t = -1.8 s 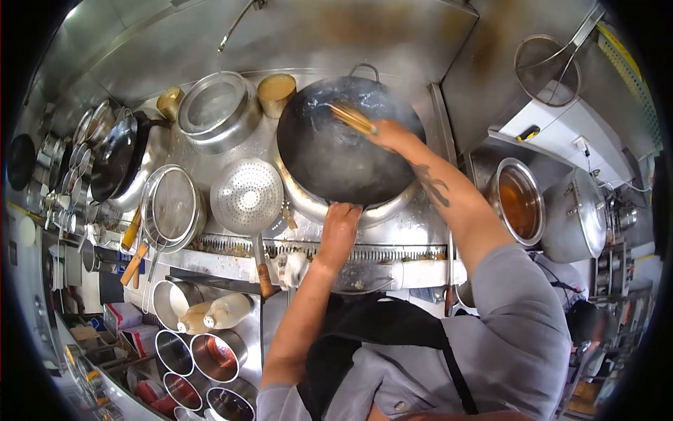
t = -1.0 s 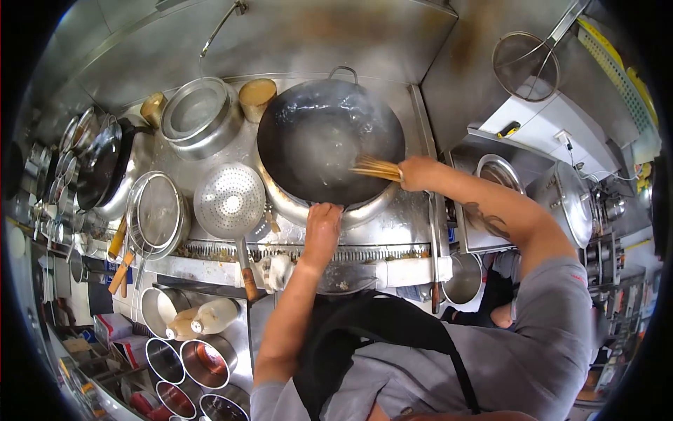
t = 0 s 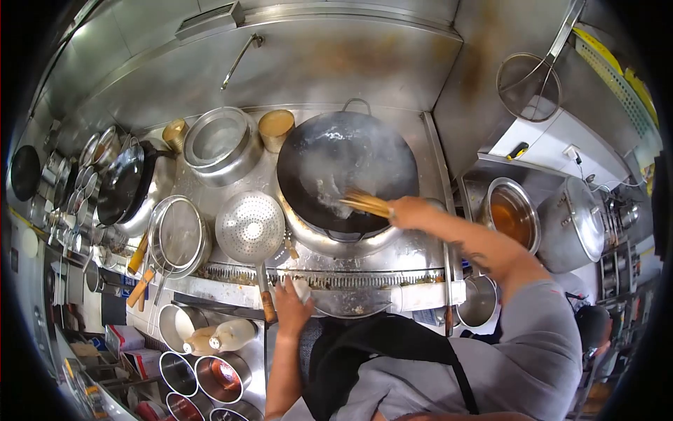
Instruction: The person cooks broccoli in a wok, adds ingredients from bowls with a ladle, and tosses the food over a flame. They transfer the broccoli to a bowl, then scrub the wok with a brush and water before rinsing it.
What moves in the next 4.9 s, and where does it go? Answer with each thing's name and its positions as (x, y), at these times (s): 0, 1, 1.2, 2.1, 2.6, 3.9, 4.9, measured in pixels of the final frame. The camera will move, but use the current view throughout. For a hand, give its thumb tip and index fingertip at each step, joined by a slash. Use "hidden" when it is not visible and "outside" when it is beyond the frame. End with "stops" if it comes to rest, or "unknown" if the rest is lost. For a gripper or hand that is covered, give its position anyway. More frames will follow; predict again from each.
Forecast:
large black wok: (347, 173) (347, 173) (347, 173) (347, 173) (347, 173) (356, 177) (380, 189)
bamboo wok brush: (373, 205) (372, 176) (381, 202) (377, 195) (387, 165) (432, 270) (368, 221)
white cloth: (300, 288) (289, 298) (285, 305) (274, 337) (266, 339) (334, 238) (333, 247)
left hand: (310, 297)/(288, 275) (294, 305)/(285, 283) (286, 307)/(292, 290) (260, 336)/(279, 322) (247, 340)/(272, 324) (340, 231)/(342, 232) (342, 243)/(339, 242)
right hand: (396, 220)/(396, 212) (386, 193)/(385, 187) (402, 209)/(400, 201) (399, 204)/(396, 197) (398, 175)/(397, 166) (443, 278)/(435, 287) (389, 247)/(383, 246)

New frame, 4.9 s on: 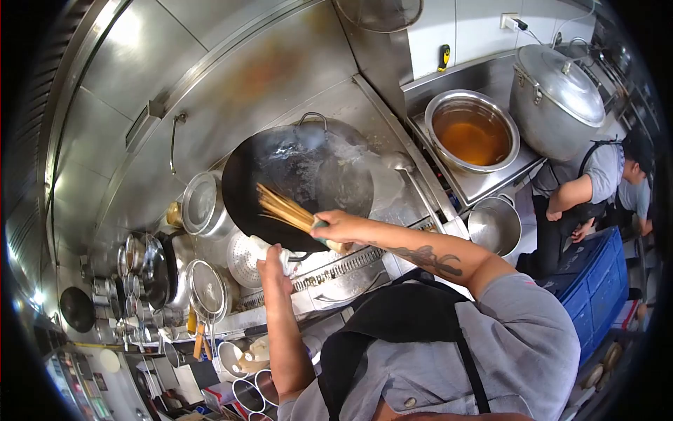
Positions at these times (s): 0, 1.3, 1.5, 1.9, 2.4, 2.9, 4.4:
large black wok: (297, 185) (309, 163) (310, 158) (289, 193) (294, 180) (284, 180) (252, 201)
bamboo wok brush: (300, 217) (320, 130) (315, 138) (388, 154) (403, 211) (404, 240) (404, 240)
white cloth: (269, 253) (286, 189) (286, 199) (241, 255) (302, 244) (308, 236) (287, 302)
long steel ladle: (417, 188) (417, 188) (417, 188) (417, 188) (417, 188) (417, 193) (187, 223)
left hand: (278, 246)/(279, 245) (298, 198)/(269, 189) (302, 206)/(267, 193) (251, 252)/(236, 250) (304, 236)/(297, 232) (301, 228)/(299, 229) (271, 319)/(253, 305)
right hand: (311, 233)/(312, 233) (322, 129)/(323, 139) (319, 158)/(323, 158) (404, 186)/(404, 170) (412, 236)/(415, 223) (443, 248)/(447, 237) (188, 223)/(188, 224)

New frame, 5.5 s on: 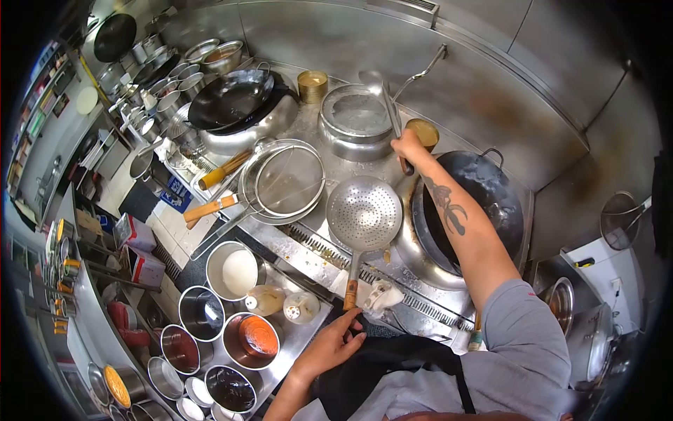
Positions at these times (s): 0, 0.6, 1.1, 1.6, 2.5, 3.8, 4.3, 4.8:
long steel ladle: (388, 106) (405, 97) (437, 112) (391, 138) (427, 113) (415, 115) (419, 121) (512, 142)
left hand: (364, 340)/(360, 311) (355, 341)/(351, 313) (363, 336)/(362, 309) (353, 348)/(348, 323) (359, 339)/(355, 314) (354, 341)/(351, 318) (355, 348)/(350, 327) (381, 353)/(379, 333)
right hand: (393, 141)/(396, 142) (421, 107)/(419, 110) (441, 151)/(440, 154) (402, 148)/(400, 150) (429, 157)/(429, 157) (410, 152)/(413, 154) (419, 127)/(416, 129) (505, 136)/(506, 140)

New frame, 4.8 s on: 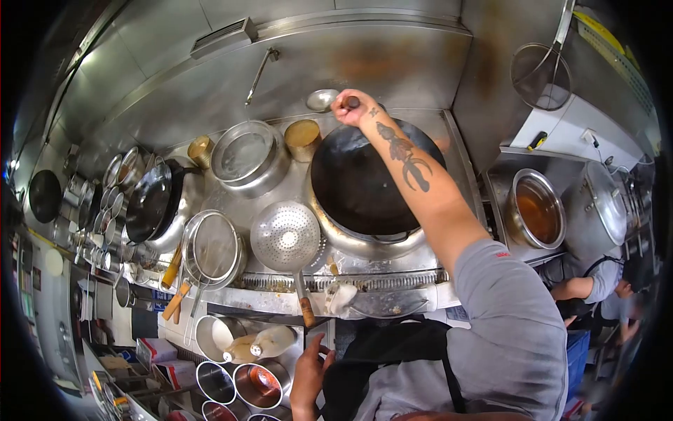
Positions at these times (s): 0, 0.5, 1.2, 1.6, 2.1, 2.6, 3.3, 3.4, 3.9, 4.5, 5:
white cloth: (340, 298) (340, 298) (340, 298) (340, 298) (340, 298) (340, 298) (326, 326) (326, 334) (340, 334) (340, 300) (341, 305)
long steel ladle: (330, 102) (439, 110) (500, 210) (480, 290) (400, 321) (356, 303) (376, 289) (381, 284) (476, 271) (477, 237) (476, 241)
left hand: (333, 354)/(324, 338) (384, 351)/(377, 333) (335, 334)/(323, 322) (314, 324)/(301, 309) (308, 326)/(294, 315) (303, 318)/(295, 311) (327, 335)/(327, 323) (329, 343)/(328, 329) (347, 339)/(344, 327) (344, 312)/(324, 296) (435, 338)/(438, 325)
right hand: (339, 95)/(344, 98) (462, 110)/(462, 114) (534, 236)/(523, 236) (522, 328)/(506, 326) (464, 360)/(440, 359) (407, 341)/(396, 337) (420, 341)/(414, 333) (432, 341)/(426, 329) (502, 340)/(506, 320) (481, 295)/(487, 281) (456, 280)/(464, 267)

